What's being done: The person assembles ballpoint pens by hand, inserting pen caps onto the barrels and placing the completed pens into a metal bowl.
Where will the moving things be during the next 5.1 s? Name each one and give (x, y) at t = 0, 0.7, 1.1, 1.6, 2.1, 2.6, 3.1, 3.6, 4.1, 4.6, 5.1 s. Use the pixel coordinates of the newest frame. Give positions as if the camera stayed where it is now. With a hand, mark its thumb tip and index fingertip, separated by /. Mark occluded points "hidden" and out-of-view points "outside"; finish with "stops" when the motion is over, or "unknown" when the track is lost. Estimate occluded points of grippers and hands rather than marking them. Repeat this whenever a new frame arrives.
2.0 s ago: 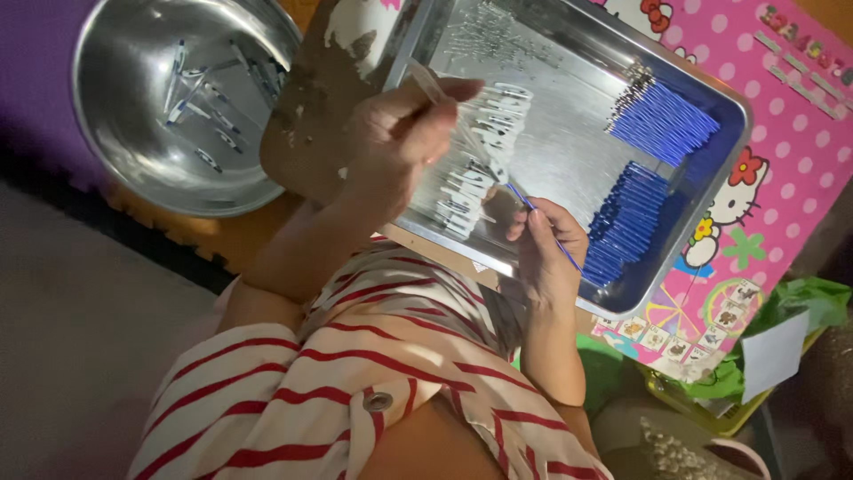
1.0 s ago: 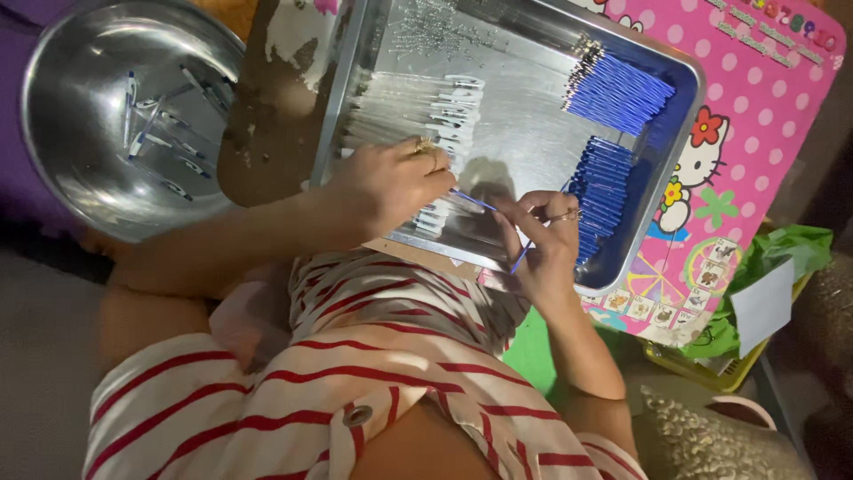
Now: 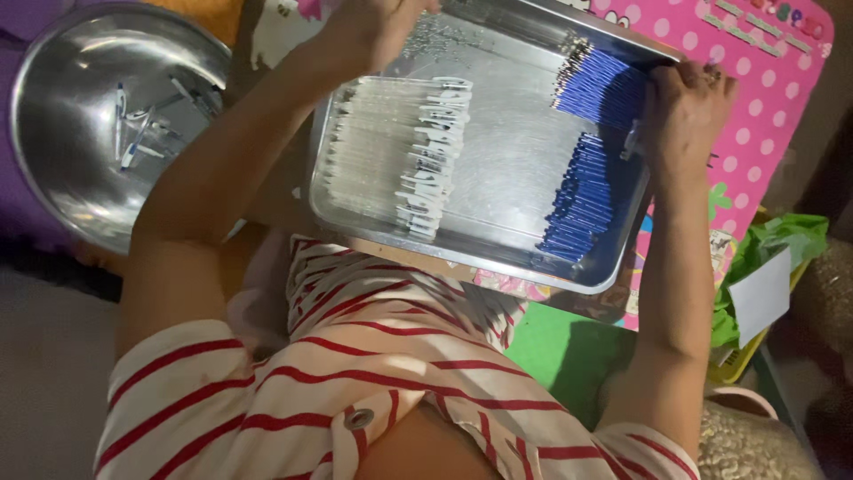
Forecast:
thin blue pen refill: (630, 141) (508, 174) (472, 174) (495, 168) (505, 160) (517, 163) (623, 208) (701, 331) (621, 333) (607, 371) (584, 372)
clear pen barrel with white clip: hidden (440, 131) (414, 127) hidden hidden hidden hidden hidden hidden hidden hidden
clear pen barrel with white clip: hidden hidden hidden hidden hidden hidden (238, 160) (506, 209) (523, 235) (510, 234) (500, 223)
dark blue pen plunger: hidden hidden hidden hidden hidden hidden hidden (545, 155) (567, 189) (540, 194) (518, 189)
left hand: (428, 5)/(430, 25) (313, 73)/(269, 31) (193, 165)/(186, 160) (200, 173)/(172, 172) (221, 173)/(223, 168) (198, 156)/(201, 151) (221, 96)/outside (490, 216)/(549, 172) (513, 234)/(568, 211) (493, 239)/(539, 218) (482, 234)/(522, 208)
right hand: (651, 79)/(653, 77) (469, 141)/(472, 138) (429, 152)/(427, 147) (460, 129)/(457, 117) (473, 125)/(467, 119) (507, 126)/(491, 114) (554, 184)/(540, 177) (600, 284)/(631, 298) (538, 273)/(564, 290) (526, 293)/(546, 297) (521, 310)/(526, 285)

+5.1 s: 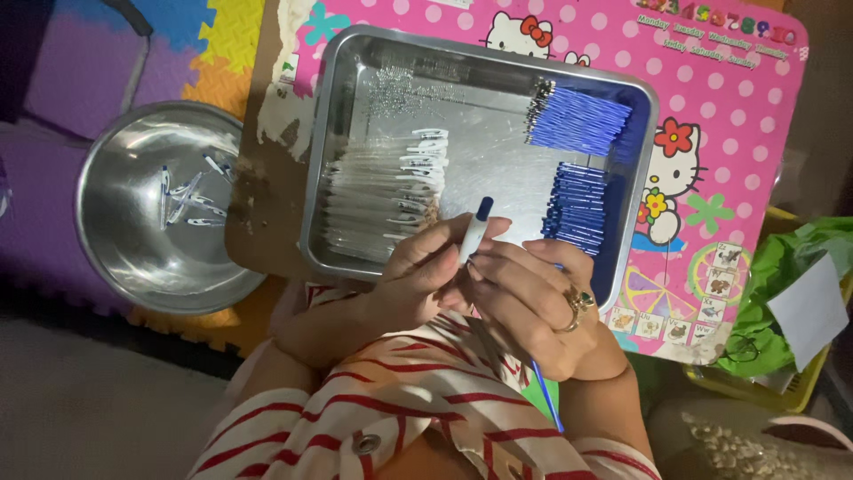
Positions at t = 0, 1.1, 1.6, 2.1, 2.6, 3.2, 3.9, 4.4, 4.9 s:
thin blue pen refill: (537, 373) (605, 295) (598, 299) (614, 277) (736, 293) (715, 257) (608, 304) (577, 269) (479, 271)
clear pen barrel with white clip: (471, 243) (491, 272) (473, 260) (451, 246) (421, 266) hidden hidden (524, 161) (377, 169)
dark blue pen plunger: (484, 209) (532, 255) (519, 248) (527, 218) (630, 230) (652, 180) (588, 254) hidden hidden
thin blue pen refill: hidden hidden hidden (495, 225) (526, 244) (480, 222) (498, 235) (501, 209) (423, 214)
left hand: (453, 254)/(492, 227) (477, 277)/(496, 253) (462, 271)/(491, 242) (456, 255)/(463, 225) (431, 287)/(431, 280) (448, 200)/(480, 204) (477, 206)/(487, 216) (520, 195)/(526, 200) (404, 203)/(365, 189)
right hand: (475, 317)/(475, 293) (540, 240)/(544, 244) (538, 241)/(537, 232) (547, 200)/(559, 211) (697, 215)/(691, 213) (673, 193)/(678, 188) (595, 228)/(597, 223) (543, 216)/(545, 213) (455, 229)/(455, 225)

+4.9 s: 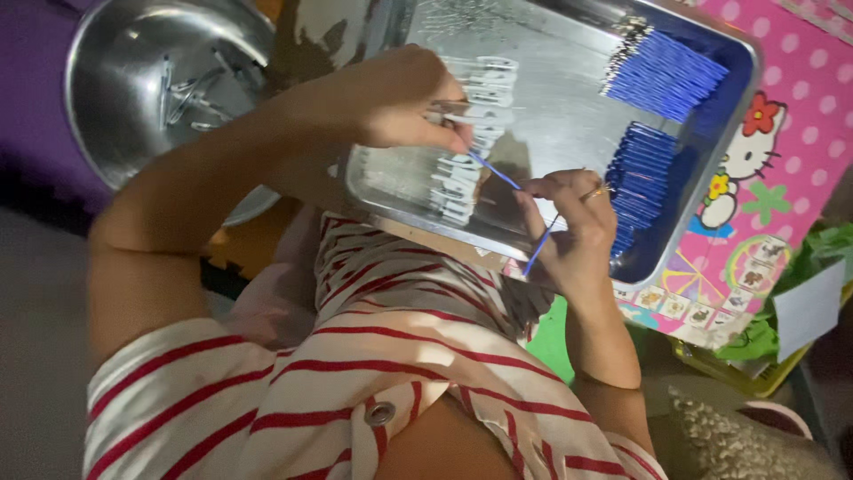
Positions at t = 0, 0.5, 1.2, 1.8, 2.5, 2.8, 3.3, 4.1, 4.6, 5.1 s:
thin blue pen refill: (542, 241) (487, 234) (623, 215) (687, 139) (691, 140) (585, 246) (563, 249) (493, 271) (579, 255) (677, 264)
clear pen barrel with white clip: (446, 107) (289, 81) (329, 104) (359, 102) (408, 140) (456, 173) (465, 189) (458, 205) hidden hidden
thin blue pen refill: (490, 168) (432, 172) (559, 135) hidden hidden hidden hidden hidden hidden hidden
left hand: (468, 152)/(430, 129) (298, 92)/(332, 95) (315, 93)/(381, 124) (359, 109)/(403, 130) (418, 128)/(442, 125) (448, 175)/(460, 165) (377, 167)/(414, 199) (206, 130)/(208, 131) (249, 131)/(252, 128) (198, 75)/(178, 53)
right hand: (523, 191)/(525, 187) (473, 192)/(465, 180) (613, 156)/(604, 159) (730, 88)/(723, 88) (717, 95)/(716, 87) (554, 188)/(572, 144) (519, 204)/(526, 187) (469, 226)/(469, 207) (567, 204)/(577, 191) (651, 219)/(680, 190)

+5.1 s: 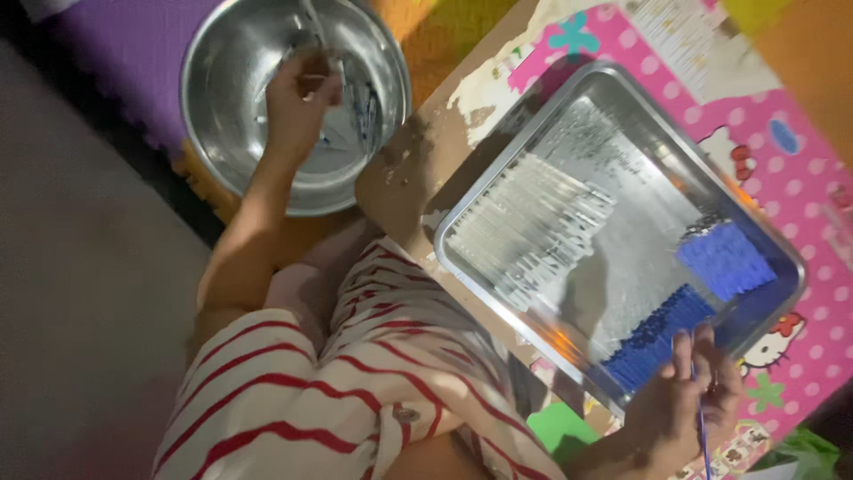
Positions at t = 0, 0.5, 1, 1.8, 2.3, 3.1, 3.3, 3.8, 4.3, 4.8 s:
thin blue pen refill: (701, 420) outside (817, 474) (658, 438) (650, 435) (706, 461) (723, 469) outside (723, 454) outside
clear pen barrel with white clip: (316, 29) (634, 311) (657, 348) (644, 364) (665, 378) (651, 366) (646, 349) (628, 326) (627, 336) (659, 350)
dark blue pen plunger: hidden (695, 245) (713, 295) (680, 357) (698, 361) (720, 316) (714, 296) (682, 273) (674, 287) (702, 303)
left hand: (341, 83)/(333, 60) (603, 347)/(656, 294) (638, 383)/(683, 337) (612, 361)/(659, 355) (623, 374)/(674, 368) (616, 400)/(665, 334) (607, 386)/(655, 318) (598, 372)/(643, 308) (602, 377)/(632, 321) (627, 381)/(676, 342)
right hand: (688, 371)/(721, 357) (706, 468)/(672, 444) (762, 419)/(746, 408) (662, 385)/(686, 373) (692, 392)/(686, 383) (721, 473)/outside outside (689, 434)/(716, 449) (661, 388)/(686, 405) (674, 401)/(686, 421)

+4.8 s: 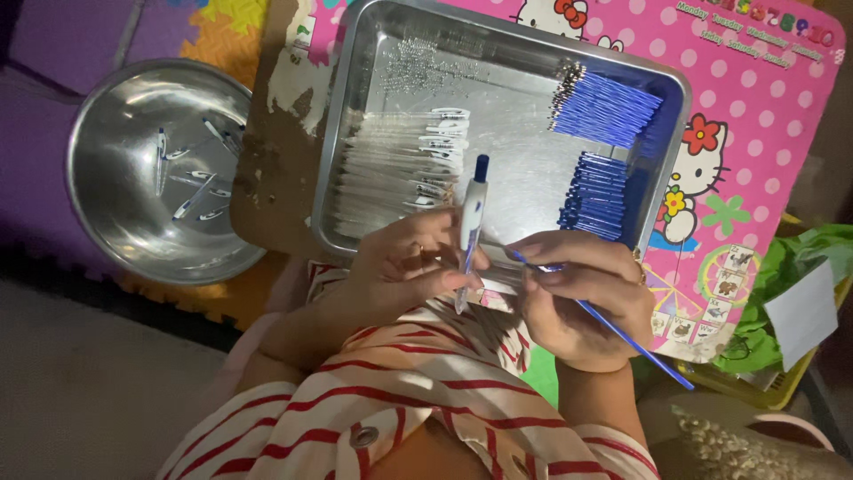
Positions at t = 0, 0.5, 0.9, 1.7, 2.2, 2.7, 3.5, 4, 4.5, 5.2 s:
thin blue pen refill: (602, 320) (612, 307) (619, 271) (748, 279) (642, 200) (607, 264) (612, 299) (586, 280) (569, 292) (544, 278)
clear pen barrel with white clip: (469, 233) (499, 272) (504, 306) (430, 266) hidden hidden (338, 66) (389, 103) (423, 153) (411, 102)
dark blue pen plunger: (481, 168) (534, 218) (553, 255) (661, 210) (579, 125) (530, 199) (598, 234) hidden hidden hidden
thin blue pen refill: hidden hidden hidden (541, 236) (482, 101) (473, 159) (449, 140) (480, 178) (488, 195) (481, 218)
left hand: (463, 277)/(473, 218) (478, 308)/(505, 268) (477, 335)/(513, 300) (402, 286)/(432, 254) (420, 133)/(412, 74) (438, 114)/(448, 121) (403, 98)/(416, 99) (447, 137)/(453, 137) (467, 171)/(480, 161) (449, 214)/(455, 211)
right hand: (517, 273)/(536, 285) (585, 270)/(562, 223) (578, 239)/(541, 238) (758, 189)/(717, 184) (637, 124)/(614, 116) (564, 214)/(563, 205) (613, 240)/(614, 233) (603, 234)/(597, 229) (532, 228)/(531, 220) (518, 225)/(515, 220)

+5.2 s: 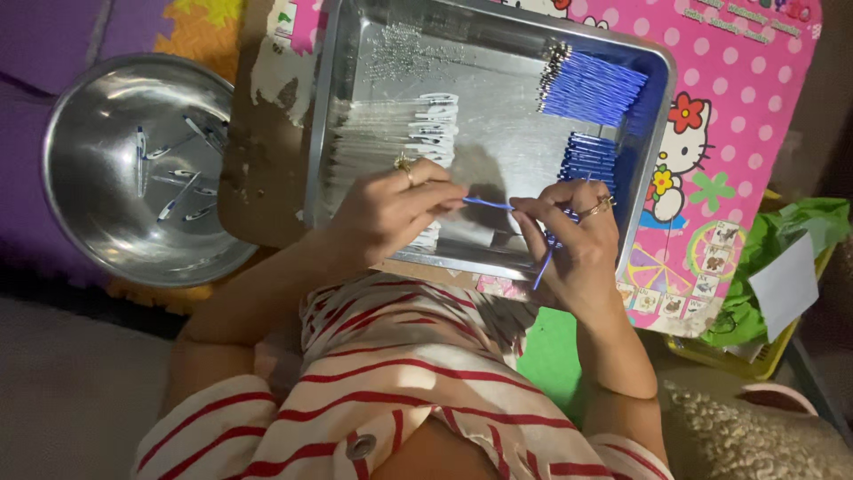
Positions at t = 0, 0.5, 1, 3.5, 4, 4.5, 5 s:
thin blue pen refill: (546, 260) (612, 225) (628, 126) hidden (579, 263) (625, 189) (659, 199)
clear pen barrel with white clip: (407, 87) (398, 58) (420, 25) hidden hidden hidden hidden
thin blue pen refill: (482, 203) (568, 170) hidden hidden hidden hidden hidden
white and blue ballpoint pen: hidden hidden hidden hidden (336, 200) (470, 229) (466, 229)
left hand: (450, 200)/(456, 197) (405, 89)/(391, 105) (417, 39)/(397, 35) (174, 155)/(181, 158) (317, 195)/(350, 167) (432, 253)/(454, 234) (471, 255)/(483, 220)
right hand: (519, 208)/(516, 203) (583, 179)/(584, 175) (637, 57)/(632, 61) (765, 203)/(758, 205) (536, 267)/(540, 269) (544, 206)/(551, 205) (578, 214)/(578, 211)

